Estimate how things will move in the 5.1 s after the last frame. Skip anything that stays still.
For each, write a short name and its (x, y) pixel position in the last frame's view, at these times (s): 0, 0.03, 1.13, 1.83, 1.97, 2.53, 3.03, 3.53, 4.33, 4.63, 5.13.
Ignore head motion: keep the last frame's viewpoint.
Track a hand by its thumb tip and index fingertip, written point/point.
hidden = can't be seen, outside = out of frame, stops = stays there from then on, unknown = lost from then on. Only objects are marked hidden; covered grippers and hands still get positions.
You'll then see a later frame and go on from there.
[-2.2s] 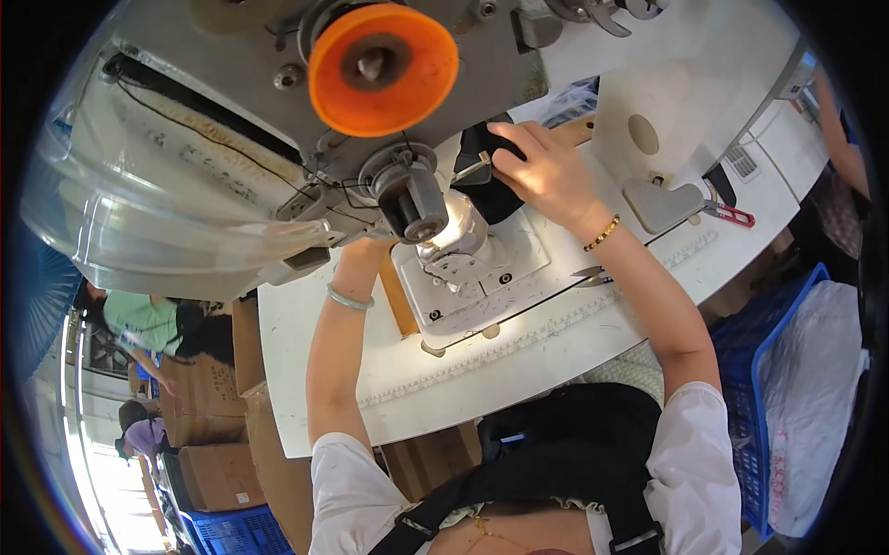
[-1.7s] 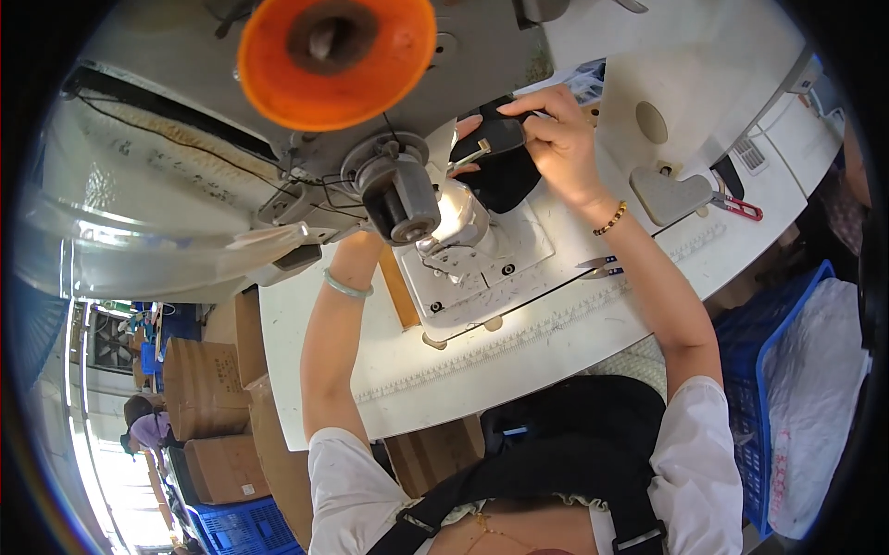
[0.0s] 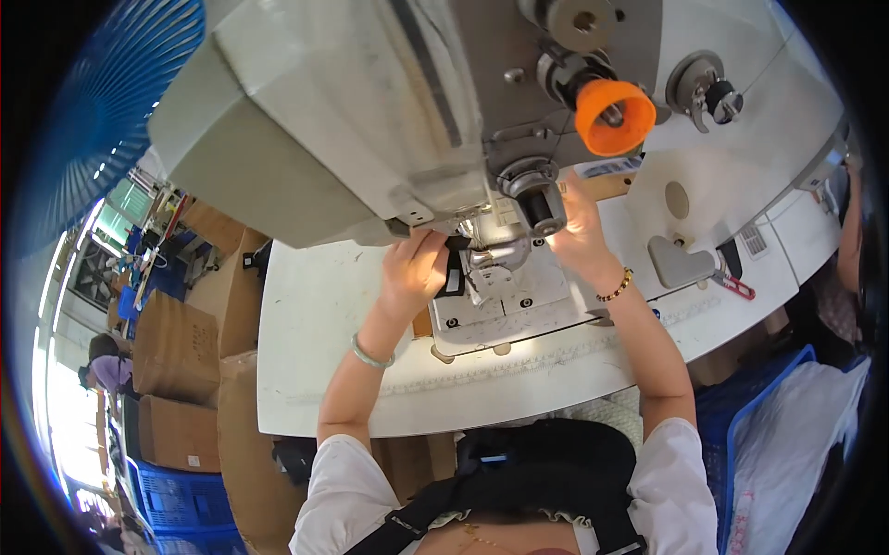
black shoe upper: (453, 264) (453, 264) (496, 266) (499, 266) (498, 266) (498, 267) (498, 265) (502, 263) (486, 257) (478, 261) (465, 270)
left hand: (438, 244)/(447, 229) (438, 247)/(449, 232) (444, 271)/(463, 253) (454, 276)/(464, 261) (457, 275)/(464, 262) (457, 275)/(463, 265) (441, 278)/(461, 259) (461, 281)/(477, 265) (458, 269)/(470, 259) (456, 267)/(466, 259) (448, 259)/(464, 252)
right hand: (524, 217)/(507, 211) (525, 219)/(508, 215) (550, 257)/(521, 253) (557, 260)/(525, 255) (558, 260)/(528, 255) (553, 256)/(529, 256) (550, 256)/(530, 255) (547, 249)/(532, 247) (540, 232)/(533, 232) stops

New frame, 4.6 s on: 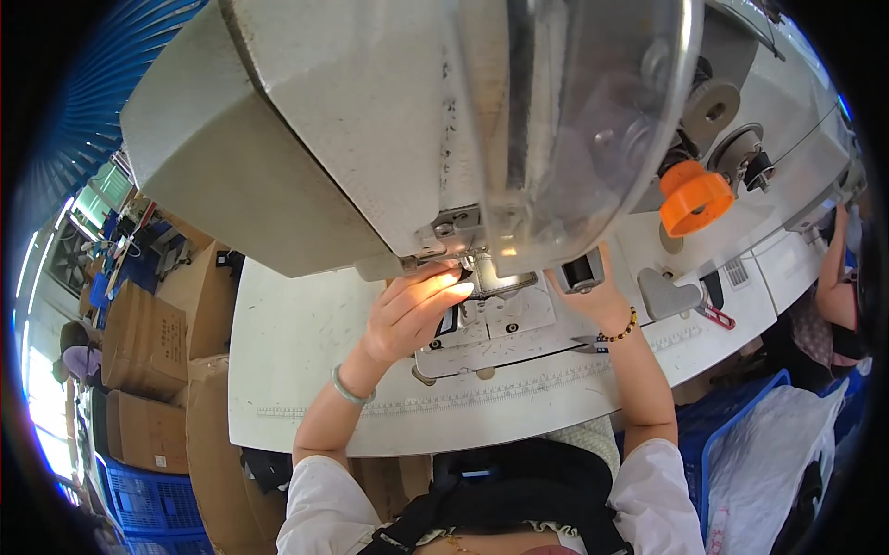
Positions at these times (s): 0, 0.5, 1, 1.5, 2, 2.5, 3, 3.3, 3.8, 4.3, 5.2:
black shoe upper: (472, 287) (457, 295) (447, 304) (449, 306) (447, 305) (442, 297) (330, 340) (426, 450) (453, 455) (447, 457) (450, 461)
blue-handled thread snips: (596, 344) (596, 344) (596, 344) (596, 344) (596, 344) (596, 344) (596, 344) (599, 345) (497, 386) (471, 372) (544, 393)
left hand: (447, 291)/(461, 285) (439, 282)/(458, 277) (444, 275)/(450, 276) (439, 273)/(445, 270) (441, 274)/(446, 270) (427, 261)/(424, 248) (276, 284)/(261, 297) (396, 367)/(398, 383) (424, 365)/(437, 359) (421, 370)/(437, 366) (490, 388)/(504, 340)
right hand: (541, 259)/(530, 261) (538, 257)/(529, 255) (531, 254)/(527, 250) (536, 242)/(530, 241) (533, 240)/(535, 244) (532, 237)/(527, 235) (595, 340)/(595, 309) (607, 347)/(608, 328) (498, 383)/(491, 348) (482, 376)/(477, 348) (512, 403)/(512, 389)

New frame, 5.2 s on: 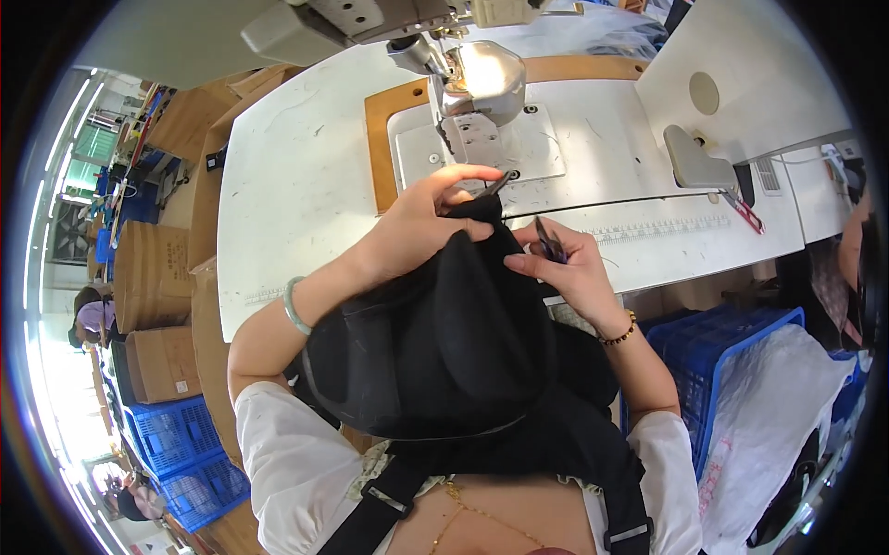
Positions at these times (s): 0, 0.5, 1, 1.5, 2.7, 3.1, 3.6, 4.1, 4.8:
black shoe upper: hidden hidden hidden hidden hidden hidden hidden (125, 336) (300, 272)
blue-handled thread snips: (550, 244) (543, 239) (533, 241) (519, 235) hidden hidden hidden (646, 222) (646, 222)
left hand: (484, 238)/(503, 182) (480, 228)/(483, 170) (474, 227)/(476, 167) (477, 222)/(478, 165) (303, 389)/(305, 392) (312, 330)/(301, 330) (286, 363)/(287, 363) (145, 398)/(139, 391) (203, 294)/(224, 299)
right hand: (513, 263)/(514, 246) (544, 266)/(545, 224) (539, 270)/(547, 244) (537, 264)/(541, 233) (559, 126)/(564, 97) (555, 133)/(557, 113) (519, 155)/(522, 123) (506, 158)/(514, 135) (379, 276)/(361, 237)

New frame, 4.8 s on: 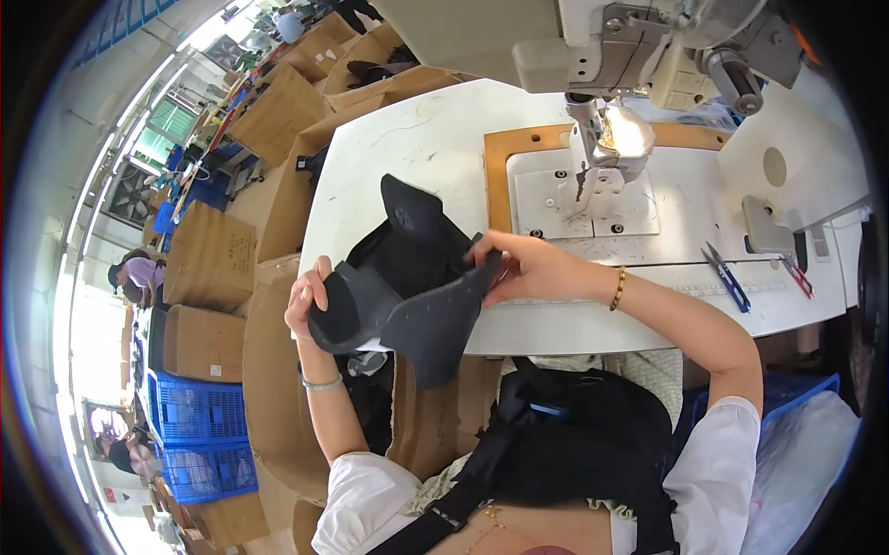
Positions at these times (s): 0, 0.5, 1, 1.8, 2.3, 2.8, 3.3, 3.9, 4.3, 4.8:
black shoe upper: (410, 284) (416, 220) (424, 216) (488, 293) (509, 354) (516, 343) (526, 355) (420, 159) (538, 139) (651, 149)
left hand: (299, 283)/(317, 294) (350, 220)/(354, 171) (373, 179)/(370, 185) (426, 230)/(411, 182) (460, 264)/(454, 240) (462, 249)/(440, 240) (475, 265)/(472, 240) (351, 133)/(353, 119) (491, 99)/(495, 84) (542, 119)/(551, 93)
right hand: (489, 303)/(476, 263) (508, 286)/(491, 285) (534, 248)/(519, 239) (597, 295)/(589, 292) (495, 272)/(506, 243) (485, 251)/(503, 229) (506, 256)/(510, 251) (487, 202)/(460, 157) (661, 142)/(671, 121) (657, 131)/(658, 123)

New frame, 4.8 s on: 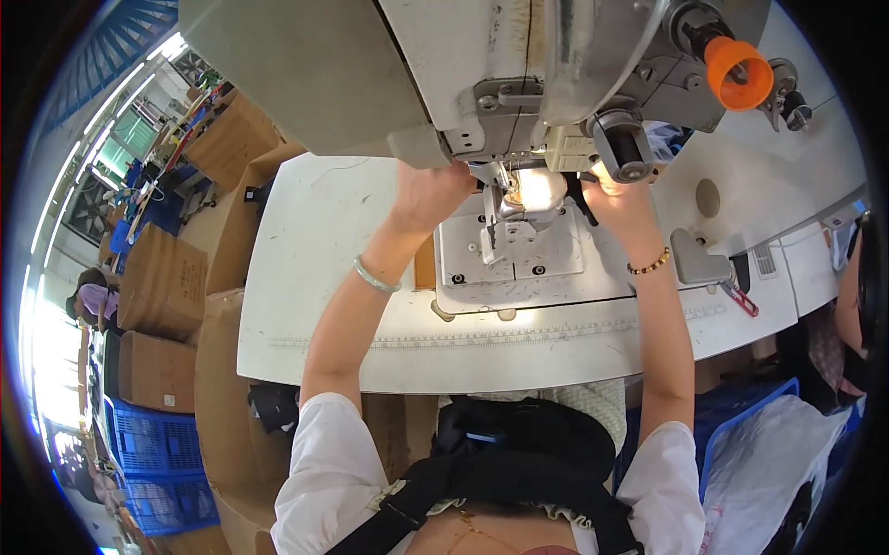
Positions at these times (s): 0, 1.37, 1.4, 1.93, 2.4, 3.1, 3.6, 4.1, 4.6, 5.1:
black shoe upper: (572, 191) (529, 207) (529, 207) (530, 220) stops
left hand: (465, 165)/(474, 139) (467, 201)/(478, 179) (466, 202)/(478, 180) (468, 209)/(482, 198) (467, 209)/(482, 198) (468, 213)/(477, 207) (470, 212)/(476, 209) (465, 215)/(483, 199) stops
right hand: (579, 175)/(578, 166) (584, 225)/(575, 197) (584, 226)/(575, 198) (574, 246)/(564, 209) (584, 241)/(563, 206) (587, 237)/(572, 208) (584, 240)/(572, 210) (581, 241)/(574, 211) (594, 234)/(562, 195) (579, 227)/(576, 201)

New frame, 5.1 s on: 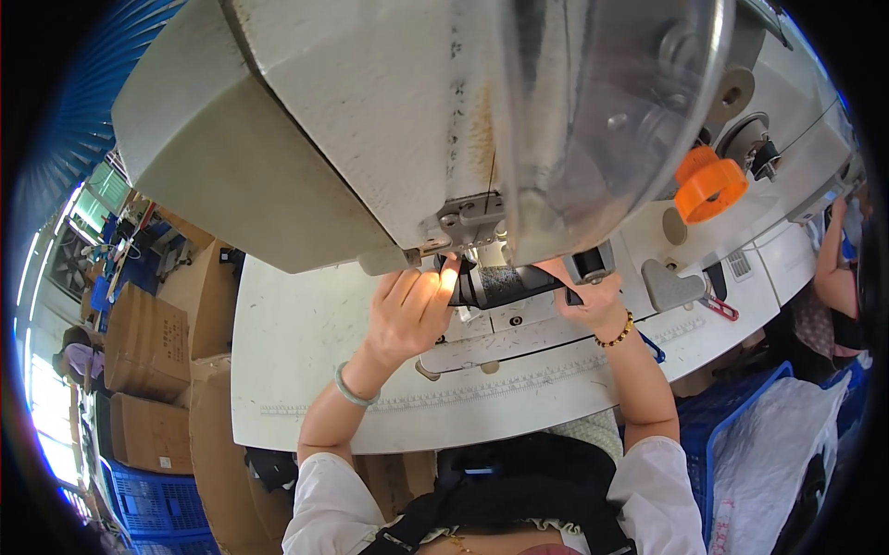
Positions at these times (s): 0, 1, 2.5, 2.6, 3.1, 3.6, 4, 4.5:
black shoe upper: (503, 282) (493, 265) (497, 249) (498, 248) (537, 245) (526, 222) (525, 231) (528, 235)
left hand: (432, 284)/(450, 261) (431, 271)/(442, 252) (429, 254)/(429, 254) (431, 253)/(433, 251) (437, 209)/(429, 196) (462, 188)/(460, 174) (455, 193)/(456, 178) (420, 203)/(424, 189)
right hand: (550, 279)/(544, 257) (545, 262)/(541, 255) (543, 251)/(533, 241) (542, 250)/(535, 242) (542, 206)/(536, 178) (531, 194)/(537, 165) (550, 220)/(541, 191) (549, 210)/(534, 197)

